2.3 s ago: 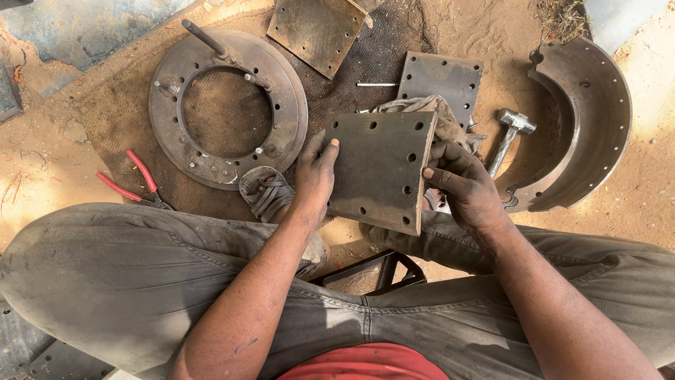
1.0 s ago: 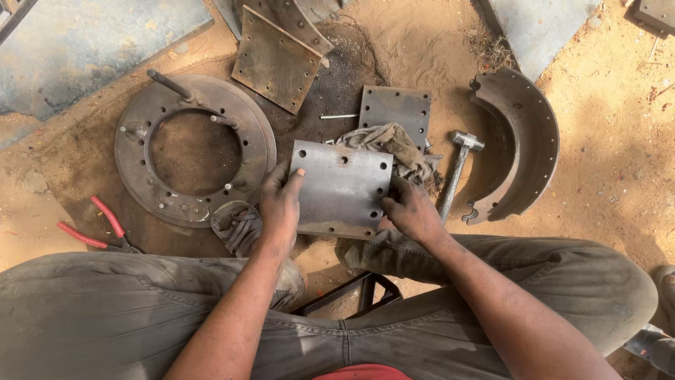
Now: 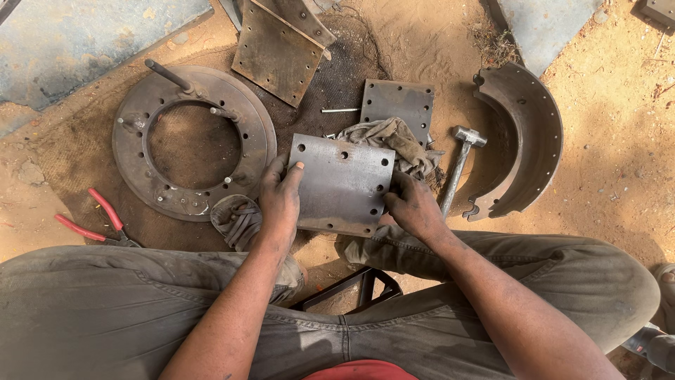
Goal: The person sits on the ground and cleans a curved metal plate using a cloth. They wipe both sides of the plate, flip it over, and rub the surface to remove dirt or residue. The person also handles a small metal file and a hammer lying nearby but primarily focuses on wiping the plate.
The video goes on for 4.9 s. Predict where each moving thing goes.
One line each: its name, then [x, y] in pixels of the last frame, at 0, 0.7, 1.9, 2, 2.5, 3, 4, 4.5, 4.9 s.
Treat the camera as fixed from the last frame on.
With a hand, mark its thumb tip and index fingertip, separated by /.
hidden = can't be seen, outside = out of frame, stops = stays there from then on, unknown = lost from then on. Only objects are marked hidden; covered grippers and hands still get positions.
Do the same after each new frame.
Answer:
left hand: [300, 167]/[299, 156] [298, 165]/[299, 154] [295, 165]/[296, 153] [295, 165]/[296, 153] [292, 166]/[294, 160] [291, 166]/[298, 166] [292, 167]/[292, 162] [292, 166]/[286, 160] [292, 166]/[294, 162]

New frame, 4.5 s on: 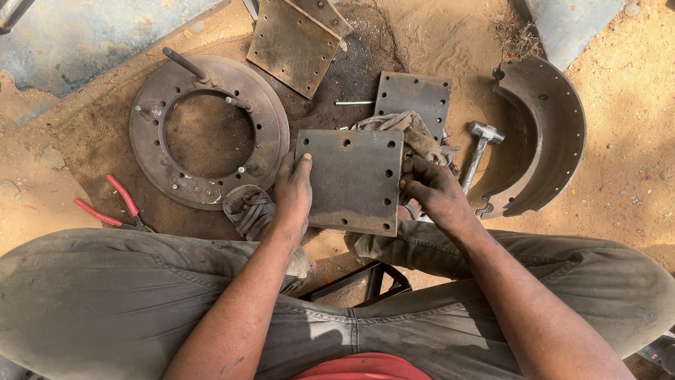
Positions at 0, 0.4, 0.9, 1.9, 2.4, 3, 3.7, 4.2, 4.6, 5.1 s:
right hand: [403, 183]/[395, 180] [401, 184]/[395, 182] [399, 187]/[392, 182] [359, 280]/[334, 219] [348, 253]/[335, 198] [380, 213]/[366, 180] [378, 228]/[364, 225] [386, 203]/[369, 166] [373, 223]/[351, 180] [366, 278]/[321, 251]

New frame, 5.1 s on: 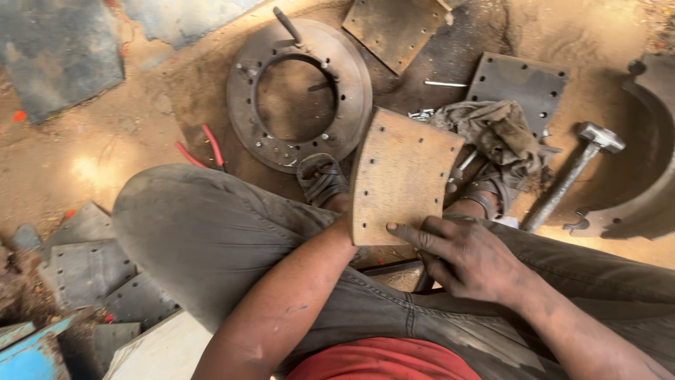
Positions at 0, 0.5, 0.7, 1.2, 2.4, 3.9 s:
curved brake lining plate, dark grey with a tan underside: hidden hidden hidden [418, 181] [529, 100] hidden
worn brown brake lining plate with holes: [393, 26] [393, 26] [393, 26] [393, 26] [393, 26] [468, 102]
right hand: [431, 265]/[392, 228] [423, 250]/[392, 202] [432, 235]/[413, 185] [454, 185]/[438, 167] [570, 113]/[588, 99] [537, 67]/[518, 87]

